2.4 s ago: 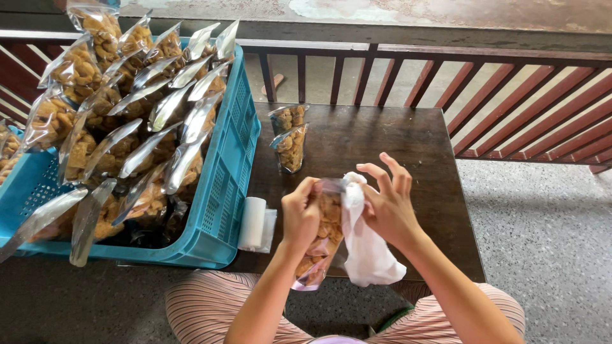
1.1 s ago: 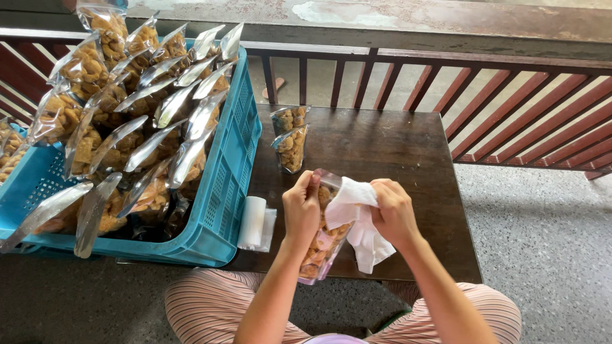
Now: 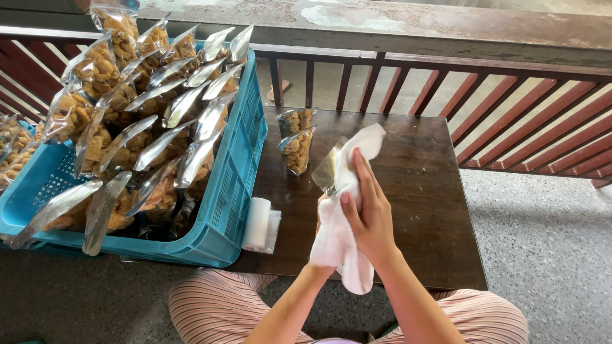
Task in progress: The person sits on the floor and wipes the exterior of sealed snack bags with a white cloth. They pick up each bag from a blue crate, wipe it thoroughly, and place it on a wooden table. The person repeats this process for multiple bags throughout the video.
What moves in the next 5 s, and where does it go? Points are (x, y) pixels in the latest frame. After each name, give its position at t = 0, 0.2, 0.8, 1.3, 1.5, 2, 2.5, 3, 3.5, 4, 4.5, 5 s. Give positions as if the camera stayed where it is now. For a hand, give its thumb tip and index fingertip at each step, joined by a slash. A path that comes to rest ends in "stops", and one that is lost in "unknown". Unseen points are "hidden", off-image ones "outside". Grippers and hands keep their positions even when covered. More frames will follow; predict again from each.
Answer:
white cloth: (342, 225) (326, 233) (330, 237) (331, 232) (334, 247) (345, 232) (339, 247) (356, 247) (360, 233) (352, 248) (339, 228) (329, 206)
clear and silver snack bag: (330, 172) (329, 156) (314, 158) (308, 157) (304, 159) (312, 172) (316, 165) (320, 167) (311, 184) (314, 187) (298, 162) (291, 147)
left hand: (335, 210)/(341, 196) (325, 203)/(336, 191) (306, 189)/(316, 172) (296, 190)/(312, 176) (284, 188)/(299, 169) (279, 177)/(299, 165) (311, 212)/(318, 180) (313, 189)/(322, 170) (296, 199)/(303, 179) (321, 200)/(301, 176) (309, 172)/(292, 158) (302, 155)/(284, 141)
right hand: (347, 198)/(359, 163) (336, 215)/(338, 188) (332, 208)/(351, 174) (329, 212)/(355, 177) (338, 220)/(355, 190) (332, 252)/(332, 229) (325, 193)/(345, 153) (326, 221)/(346, 189) (346, 198)/(329, 192) (324, 213)/(329, 190) (301, 183)/(315, 153) (295, 167)/(315, 125)

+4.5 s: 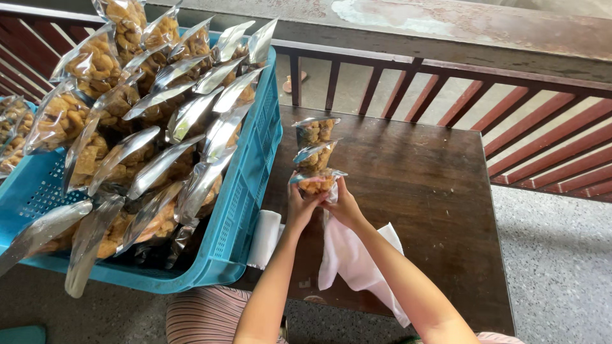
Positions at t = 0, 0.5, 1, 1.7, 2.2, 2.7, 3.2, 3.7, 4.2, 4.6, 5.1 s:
white cloth: (356, 258) (346, 232) (339, 224) (355, 277) (344, 241) (362, 286) (413, 270) (417, 281) (430, 251) (371, 251) (386, 247)
clear and silver snack bag: (316, 183) (310, 165) (305, 162) stops
clear and silver snack bag: (46, 234) (46, 234) (46, 234) (46, 234) (75, 213) (244, 262) (352, 292) (346, 289) (336, 278) (331, 297) (357, 298)
left hand: (327, 194)/(309, 176) (320, 174)/(301, 156) (311, 168)/(277, 153) (309, 214)/(297, 201) (15, 249)/(6, 240) (189, 259)/(183, 249) (371, 242)/(355, 235) (360, 242)/(350, 227) (343, 231)/(336, 220) (360, 238)/(355, 227) (367, 240)/(375, 233)
right hand: (317, 203)/(334, 171) (311, 186)/(336, 139) (318, 182)/(338, 147) (342, 261)/(335, 249) (319, 244)/(329, 229) (327, 285)/(341, 256) (402, 263)/(407, 245) (387, 286)/(414, 255) (441, 250)/(441, 235) (377, 265)/(383, 245) (382, 259)/(389, 243)

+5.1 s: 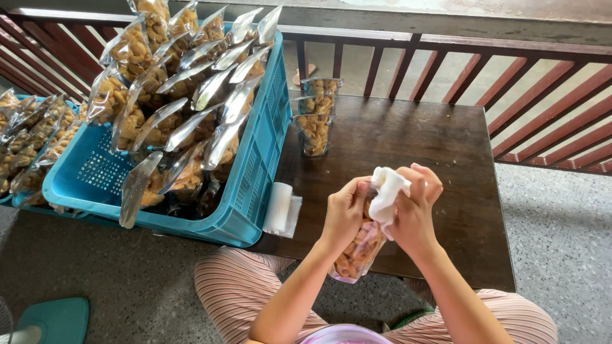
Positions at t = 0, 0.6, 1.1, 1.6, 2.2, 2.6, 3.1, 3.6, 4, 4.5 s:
white cloth: (386, 196) (377, 225) (379, 219) (419, 198) (383, 227) (380, 218) (414, 213) (365, 225) (379, 188) (375, 187)
clear and silver snack bag: (361, 244) (342, 212) (344, 244) (351, 226) (344, 225) (345, 237) (372, 226) (362, 167) (352, 176) (376, 255)
left hand: (367, 182)/(375, 180) (358, 174)/(361, 174) (357, 177)/(366, 172) (352, 178)/(355, 176) (350, 174)/(352, 173) (354, 184)/(361, 177) (351, 163)/(351, 166) (339, 173)/(356, 157) (354, 215)/(359, 183) (359, 206)/(376, 177)
right hand: (382, 203)/(387, 186) (387, 208)/(381, 191) (386, 206)/(380, 182) (419, 183)/(418, 170) (388, 207)/(384, 186) (378, 197)/(372, 180) (405, 201)/(391, 193) (355, 242)/(368, 201) (378, 188)/(374, 160) (376, 180)/(389, 148)

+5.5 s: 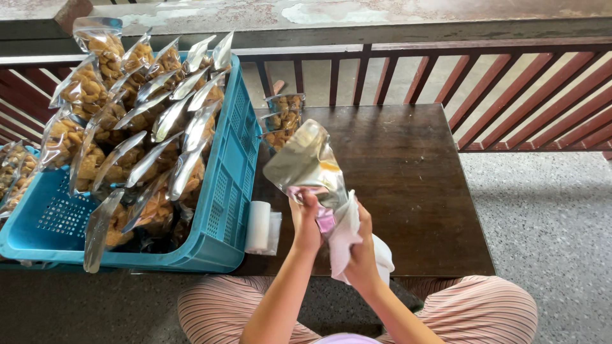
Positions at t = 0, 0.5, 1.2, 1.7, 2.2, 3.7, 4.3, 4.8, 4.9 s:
white cloth: (352, 241) (349, 240) (334, 243) (341, 238) (326, 224) (309, 211) (282, 226) (302, 209) (299, 203)
clear and silver snack bag: (311, 174) (323, 182) (296, 187) (301, 179) (279, 155) (273, 162) stops
clear and silver snack bag: (150, 205) (150, 205) (150, 205) (150, 205) (150, 205) (149, 202) (225, 280) (291, 268) (291, 261)
left hand: (308, 200)/(312, 186) (291, 179)/(311, 170) (272, 187)/(285, 178) (287, 163)/(286, 160) (282, 150)/(265, 147) (118, 212)/(111, 212) (162, 239)/(163, 236) (276, 225)/(277, 218) (270, 216)/(272, 209)
right hand: (337, 232)/(348, 202) (340, 258)/(338, 234) (320, 234)/(336, 201) (310, 192)/(308, 175) (288, 165)/(292, 146) (300, 187)/(287, 188) (270, 195)/(276, 186) (305, 218)/(298, 203) (313, 229)/(297, 209)

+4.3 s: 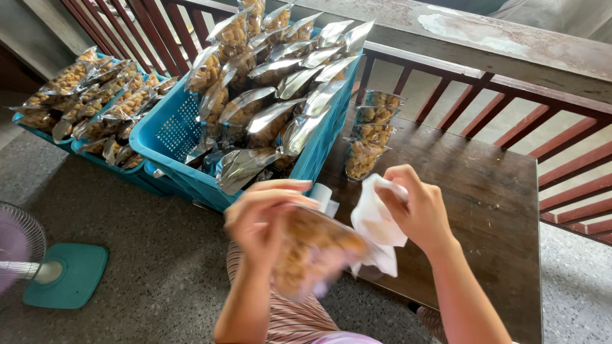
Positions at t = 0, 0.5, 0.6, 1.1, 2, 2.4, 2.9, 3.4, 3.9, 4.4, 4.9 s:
white cloth: (379, 222) (412, 213) (400, 205) (429, 264) (408, 245) (428, 228) (398, 229) (397, 240) (399, 237) (439, 226) (405, 242)
clear and silver snack bag: (314, 250) (366, 262) (368, 256) (359, 236) (356, 246) (348, 238) (348, 267) (345, 264) (350, 260) (364, 241) (357, 256)
left hand: (295, 195)/(298, 193) (380, 219)/(383, 212) (379, 208)/(382, 203) (362, 180)/(366, 175) (385, 212)/(376, 198) (368, 193)/(360, 184) (383, 203)/(391, 198) (381, 205)/(393, 198) (383, 205)/(392, 199) (372, 197)/(372, 196) (385, 210)/(384, 205)
right hand: (378, 188)/(385, 182) (415, 223)/(406, 206) (410, 236)/(393, 211) (423, 227)/(402, 216) (382, 231)/(392, 215) (398, 233)/(408, 215) (406, 223)/(409, 201) (404, 226)/(398, 207) (405, 228)/(401, 214) (427, 221)/(429, 212) (396, 224)/(396, 203)

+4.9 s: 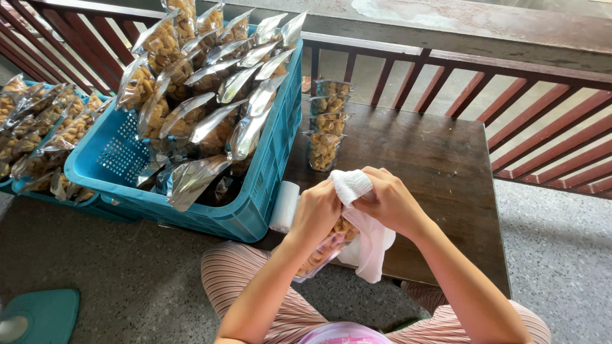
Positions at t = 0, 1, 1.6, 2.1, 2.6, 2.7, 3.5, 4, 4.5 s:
white cloth: (365, 222) (384, 205) (351, 202) (362, 177) (364, 199) (360, 207) (365, 226) (357, 216) (350, 230)
clear and silver snack bag: (330, 244) (336, 219) (336, 156) (329, 166) (324, 162) (317, 160) (346, 161) (344, 181) (326, 184)
left hand: (343, 195)/(341, 190) (311, 152)/(322, 166) (315, 175)/(333, 151) (313, 195)/(340, 181) (323, 195)/(318, 168) (309, 189)/(313, 170) (299, 153)/(307, 146) (320, 215)/(342, 173) (302, 187)/(312, 170)
right hand: (354, 206)/(351, 186) (378, 202)/(363, 190) (337, 221)/(335, 195) (345, 193)/(345, 172) (335, 216)/(345, 192) (333, 221)/(343, 196) (359, 222)/(374, 196) (337, 212)/(347, 186) (332, 236)/(343, 209)

